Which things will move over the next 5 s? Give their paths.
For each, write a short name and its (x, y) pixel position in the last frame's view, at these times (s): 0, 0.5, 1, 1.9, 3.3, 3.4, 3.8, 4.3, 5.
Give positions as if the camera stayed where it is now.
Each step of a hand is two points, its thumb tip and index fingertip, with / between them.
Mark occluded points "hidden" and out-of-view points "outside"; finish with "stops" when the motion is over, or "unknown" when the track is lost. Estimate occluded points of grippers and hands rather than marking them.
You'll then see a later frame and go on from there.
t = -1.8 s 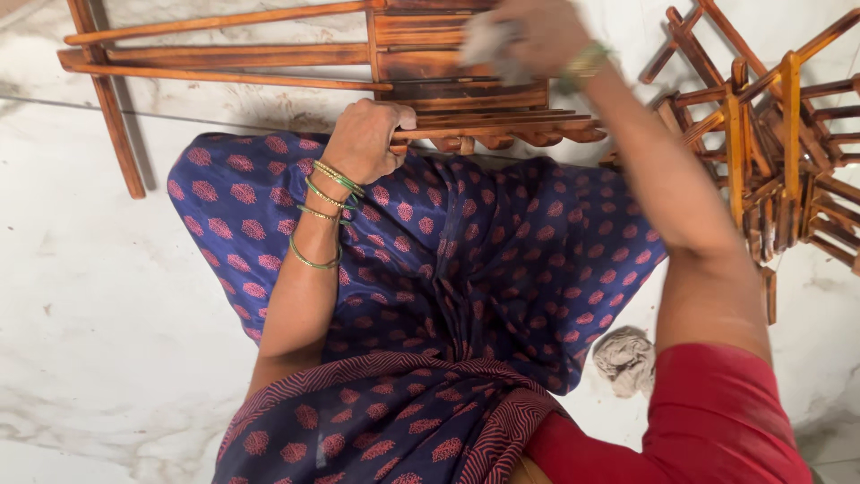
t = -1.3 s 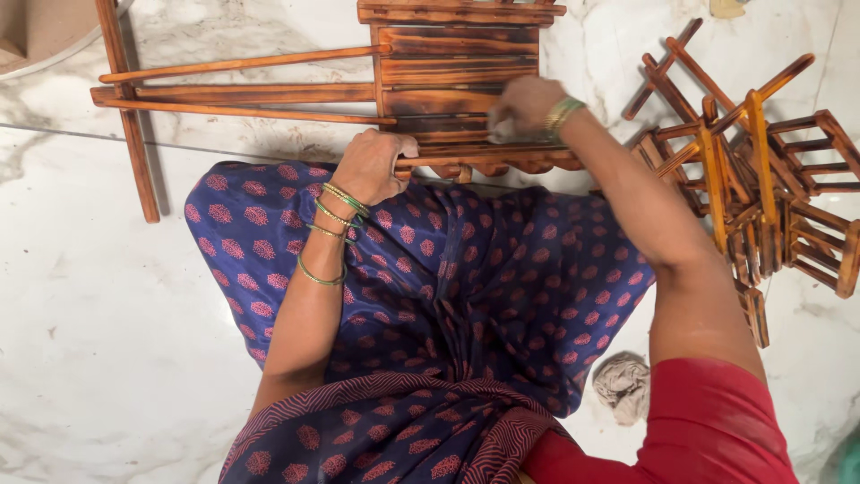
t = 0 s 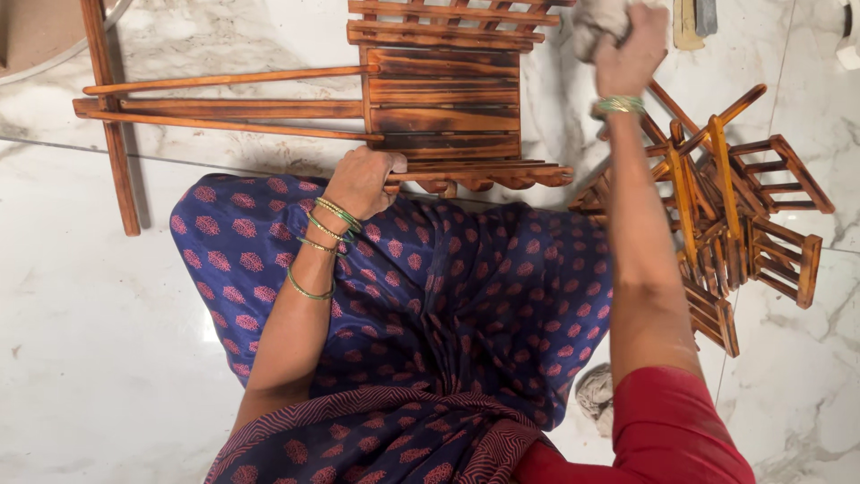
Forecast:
wooden model bullock cart: (382, 110) (381, 110) (381, 110) (378, 112) (380, 100) (379, 101) (373, 105) (410, 111) (475, 54)
light grey wiping cloth: (599, 24) (373, 48) (419, 116) (408, 62) (447, 159) (446, 161) (442, 164) (504, 163) (503, 49)
left hand: (394, 189)/(398, 174) (407, 193)/(401, 152) (379, 104)/(379, 96) (427, 192)/(411, 153) (168, 176)/(121, 179) (173, 173)/(117, 163) (136, 184)/(95, 180) (135, 207)/(120, 204) (296, 102)/(301, 121)
right hand: (602, 35)/(617, 6) (392, 27)/(396, 12) (452, 97)/(441, 73) (411, 65)/(416, 57) (442, 179)/(439, 152) (439, 174)/(435, 153) (441, 168)/(432, 155) (496, 160)/(492, 153) (491, 59)/(541, 33)

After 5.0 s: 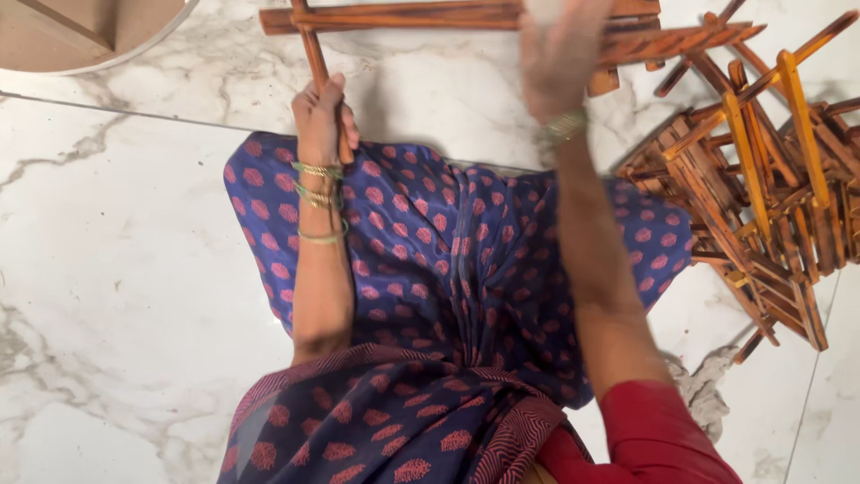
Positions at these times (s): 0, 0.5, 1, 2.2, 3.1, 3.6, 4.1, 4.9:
wooden model bullock cart: (511, 16) (545, 9) (538, 6) (532, 8) (533, 8) (527, 11) (511, 11) (532, 15)
light grey wiping cloth: (544, 11) (375, 28) outside (395, 20) (452, 31) (309, 46) (331, 102) (439, 39)
left hand: (337, 74)/(343, 93) (349, 87)/(352, 99) (352, 89)/(355, 103) (340, 97)/(342, 109) (345, 90)/(351, 101) (278, 84)/(341, 77) (256, 78)/(332, 33) (339, 85)/(356, 87)
right hand: (532, 23)/outside (390, 39)/(371, 9) outside (414, 28)/(404, 14) (477, 47)/(446, 17) (359, 66)/(320, 39) (369, 109)/(326, 89) (458, 60)/(436, 31)

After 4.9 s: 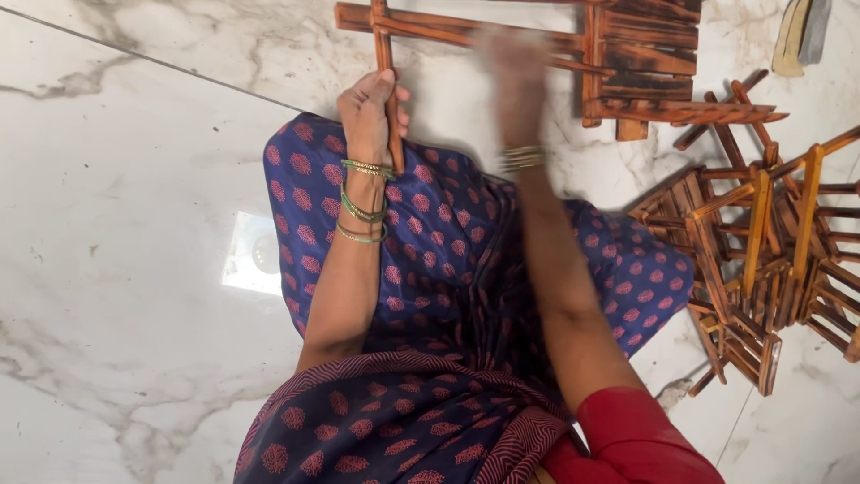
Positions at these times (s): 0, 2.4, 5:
wooden model bullock cart: (603, 51) (599, 49) (516, 65)
light grey wiping cloth: (494, 46) hidden (588, 48)
left hand: (388, 72)/(402, 76) (410, 80)/(418, 94) (209, 107)/(230, 66)

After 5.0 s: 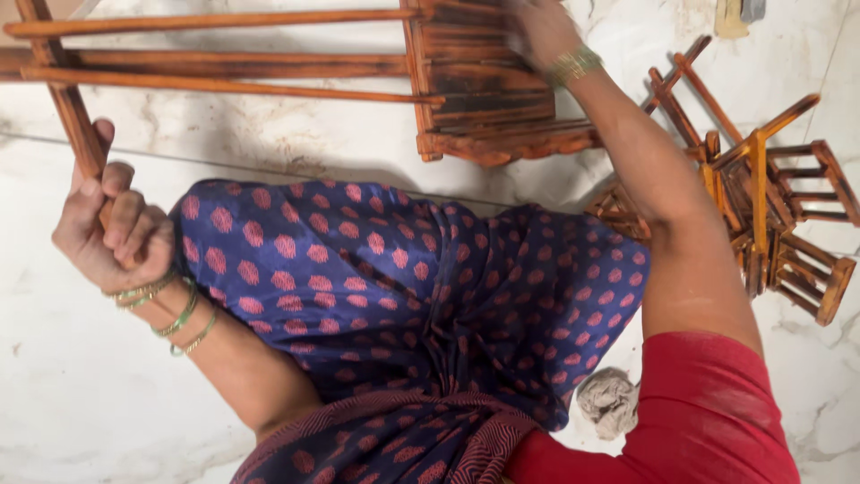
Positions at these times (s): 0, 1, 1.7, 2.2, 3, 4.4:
wooden model bullock cart: (433, 73) (435, 77) (433, 79) (404, 130) (412, 131) (408, 140)
light grey wiping cloth: (517, 32) (513, 88) (531, 37) (473, 152) (508, 44) (547, 36)
left hand: (85, 185)/(102, 133) (76, 195)/(92, 129) (152, 197)/(144, 190) (119, 214)/(104, 222) (134, 198)/(117, 211) (129, 204)/(122, 215)
right hand: (512, 33)/(511, 16) (512, 101)/(516, 98) (528, 21)/(531, 6) (479, 143)/(468, 133) (494, 63)/(503, 30) (541, 56)/(543, 46)

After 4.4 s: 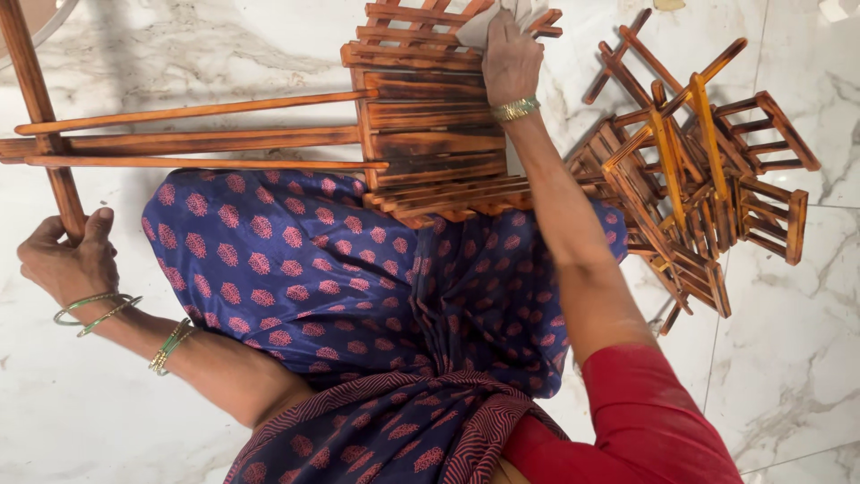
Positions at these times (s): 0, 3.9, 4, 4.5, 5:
light grey wiping cloth: (497, 24) hidden hidden outside (388, 40)
left hand: (107, 219)/(100, 230) (121, 203)/(110, 211) stops

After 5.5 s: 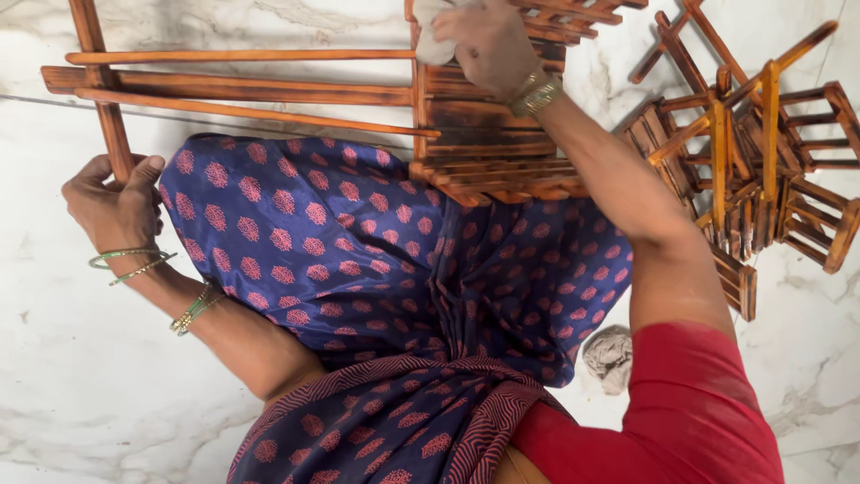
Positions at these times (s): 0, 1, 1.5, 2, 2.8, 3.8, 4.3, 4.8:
wooden model bullock cart: (430, 100) (414, 90) (422, 135) (422, 135) (422, 135) (422, 135) (423, 113) (423, 111)
light grey wiping cloth: (435, 30) (498, 66) (575, 133) (554, 128) (495, 96) (469, 110) (428, 58) (522, 69)
left hand: (158, 157)/(147, 167) (135, 119)/(97, 119) (551, 125)/(539, 98) (575, 66)/(555, 55) (463, 31)/(490, 38) (445, 122)/(426, 92) (468, 207)/(456, 178) (472, 208)/(459, 183)
right hand: (459, 40)/(447, 33) (538, 39)/(540, 34) (635, 54)/(617, 42) (668, 36)/(687, 36) (587, 115)/(586, 88) (477, 115)/(478, 88) (412, 69)/(403, 62) (528, 64)/(519, 59)

